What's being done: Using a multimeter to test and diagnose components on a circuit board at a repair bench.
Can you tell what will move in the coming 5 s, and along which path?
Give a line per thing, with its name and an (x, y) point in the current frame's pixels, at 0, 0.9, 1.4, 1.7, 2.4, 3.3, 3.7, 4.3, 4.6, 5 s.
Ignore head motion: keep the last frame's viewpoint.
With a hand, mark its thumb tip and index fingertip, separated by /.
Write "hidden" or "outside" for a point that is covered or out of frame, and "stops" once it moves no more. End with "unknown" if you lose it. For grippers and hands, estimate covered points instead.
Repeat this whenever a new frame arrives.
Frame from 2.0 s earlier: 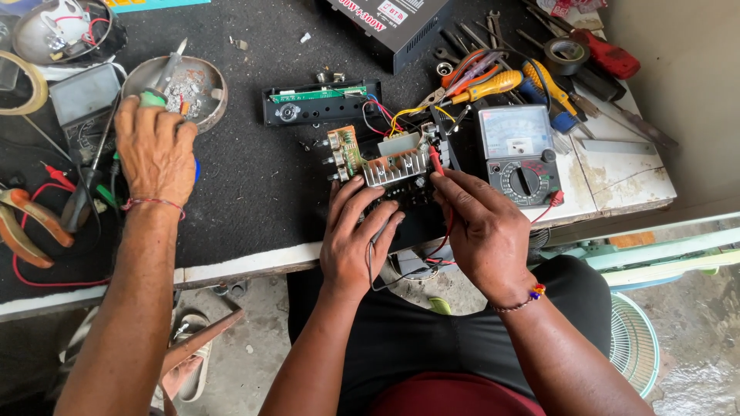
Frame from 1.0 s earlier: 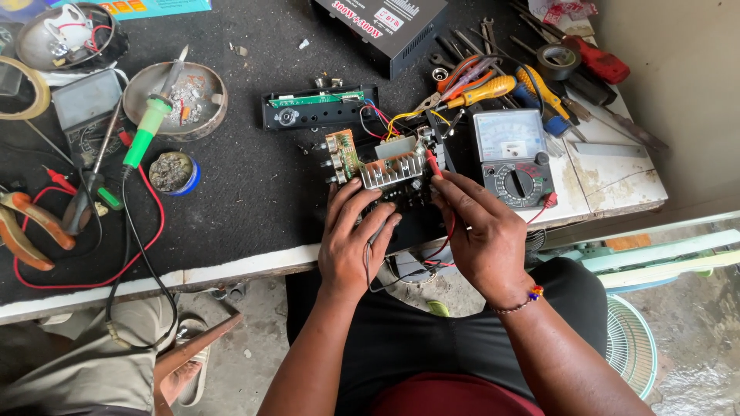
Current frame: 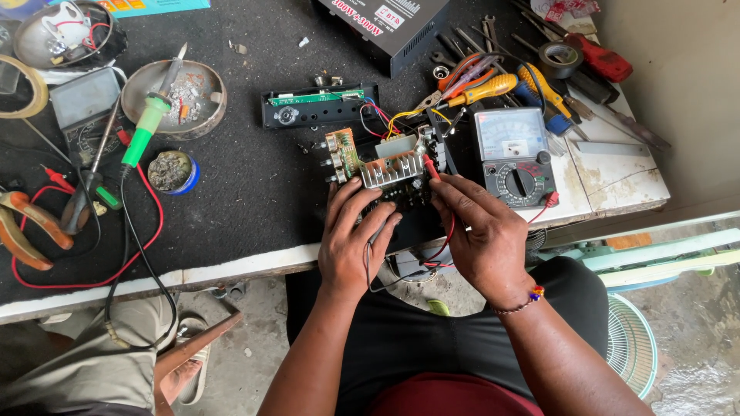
red multimeter probe: (432, 169) (432, 171) (433, 172) (434, 170) (432, 169) (559, 143) (548, 147) (539, 147) (534, 147) (531, 150)
right hand: (436, 196)/(430, 184) (437, 198)/(432, 187) (439, 199)/(432, 185) (438, 197)/(433, 183) (439, 195)/(432, 181) (524, 192)/(533, 165) (522, 192)/(525, 168) (527, 192)/(522, 171) (527, 191)/(521, 172) (533, 190)/(520, 174)

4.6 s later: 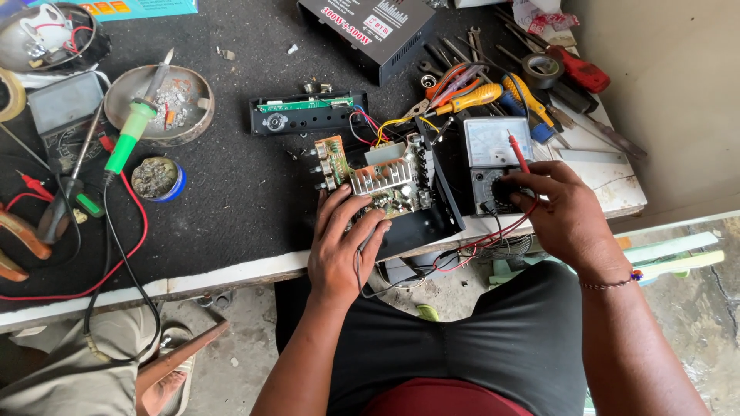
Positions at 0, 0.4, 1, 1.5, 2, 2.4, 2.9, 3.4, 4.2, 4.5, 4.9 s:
amplifier circuit board with heatsink: (379, 177) (379, 177) (379, 177) (379, 177) (377, 181) (380, 182) (371, 165) (400, 175) (403, 183) (392, 181) (389, 183)
red multimeter probe: (519, 155) (516, 157) (495, 193) (529, 209) (514, 215) (509, 219) (521, 203) (477, 164) (468, 161) (456, 154) (444, 155)
black multimeter probe: (363, 245) (363, 245) (357, 247) (266, 233) (300, 202) (312, 200) (291, 221) (338, 244) (342, 255) stops
left hand: (386, 223)/(382, 216) (386, 224)/(382, 216) (382, 227)/(378, 220) (280, 234)/(282, 211) (333, 191)/(320, 171) (337, 186)/(329, 166) (317, 211)/(311, 195) (372, 233)/(350, 207) (392, 255)/(349, 222) (386, 255)/(340, 242) (378, 249)/(338, 231)
right hand: (513, 197)/(506, 179) (518, 197)/(506, 180) (496, 234)/(494, 223) (539, 250)/(534, 235) (490, 269)/(502, 259) (487, 271)/(497, 261) (472, 268)/(508, 253) (422, 250)/(463, 215) (422, 231)/(460, 201) (424, 229)/(449, 200) (421, 229)/(422, 197)

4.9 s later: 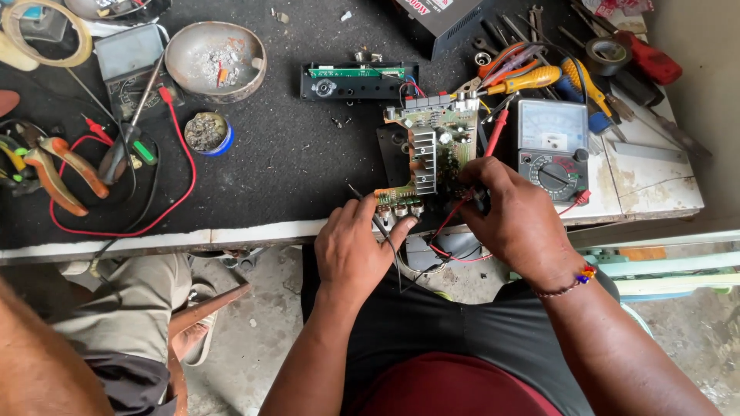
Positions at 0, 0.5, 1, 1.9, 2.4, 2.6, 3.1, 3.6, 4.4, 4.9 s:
red multimeter probe: (495, 133) (491, 136) (521, 133) (574, 205) (562, 208) (563, 208) (562, 206) (560, 209) (557, 211) (555, 226)
black multimeter probe: (376, 222) (374, 219) (362, 202) (404, 184) (392, 178) (394, 179) (401, 185) (400, 182) (387, 182) (355, 196)
left hand: (416, 221)/(376, 201) (418, 228)/(376, 207) (398, 200)/(376, 181) (442, 187)/(417, 173) (431, 174)/(404, 162) (433, 174)/(406, 164) (440, 181)/(413, 172) (433, 173)/(407, 170) (419, 172)/(397, 154) (365, 188)/(375, 174)
right hand: (461, 207)/(466, 174) (461, 200)/(461, 178) (469, 203)/(483, 180) (515, 253)/(550, 252) (505, 250)/(539, 250) (506, 250)/(540, 250) (505, 251)/(538, 250) (505, 253)/(538, 252) (504, 256)/(533, 252) (605, 249)/(585, 218)

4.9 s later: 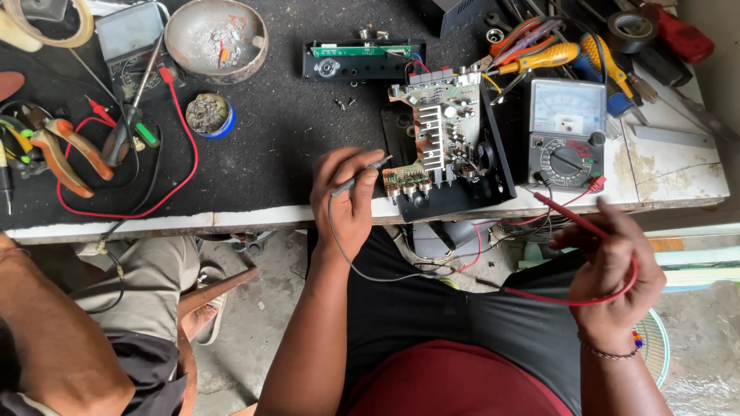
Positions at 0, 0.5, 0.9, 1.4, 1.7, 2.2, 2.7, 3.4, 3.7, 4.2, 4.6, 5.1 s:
red multimeter probe: (567, 213) (450, 191) (445, 194) (447, 187) (445, 186) stops
left hand: (367, 170)/(378, 156) (382, 168)/(385, 161) (389, 169)/(390, 166) (390, 169)/(391, 163) (390, 168)/(392, 162) (393, 169)/(392, 163) stops
right hand: (620, 236)/(600, 204) (463, 225)/(463, 209) (467, 221)/(458, 205) (468, 213)/(462, 198) (462, 213)/(458, 198) (455, 210)/(450, 195) stops

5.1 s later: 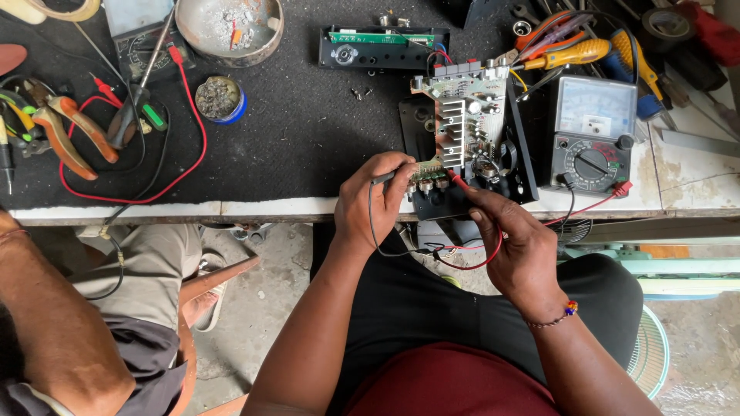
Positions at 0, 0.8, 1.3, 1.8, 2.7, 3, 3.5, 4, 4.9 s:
black multimeter probe: (386, 177) (363, 179) (365, 202) (365, 194) (374, 198) stops
left hand: (415, 166)/(411, 158) (387, 162)/(394, 160) (380, 193)/(377, 180) (381, 188)/(379, 176) (397, 190)/(393, 179) stops

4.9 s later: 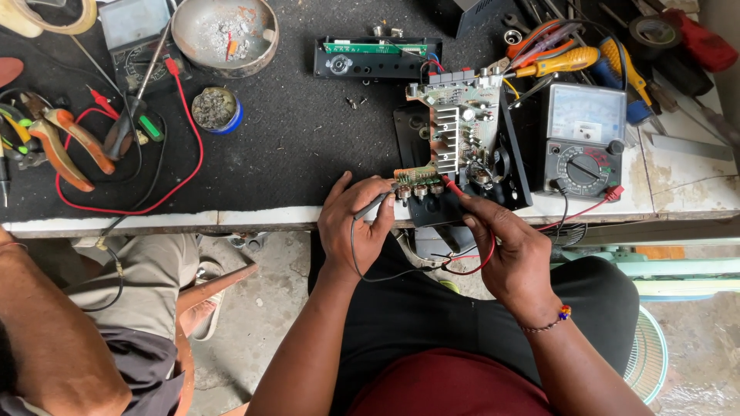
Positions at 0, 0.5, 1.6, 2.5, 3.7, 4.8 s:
amplifier circuit board with heatsink: (457, 136) (457, 136) (457, 136) (457, 136) (465, 143) (515, 147)
red multimeter probe: (454, 188) (454, 189) (453, 188) (533, 203) (602, 154) (595, 193)
black multimeter probe: (371, 206) (371, 206) (371, 207) (363, 187) (369, 189) (398, 201)
left hand: (393, 196)/(389, 185) (395, 196)/(390, 186) (394, 196)/(391, 187) (406, 197)/(381, 160) (410, 203)/(394, 195) (454, 209)/(429, 165)
right hand: (470, 217)/(462, 202) (469, 217)/(462, 202) (468, 216)/(461, 202) (484, 241)/(493, 239) (532, 217)/(565, 207) (519, 241)/(572, 234)

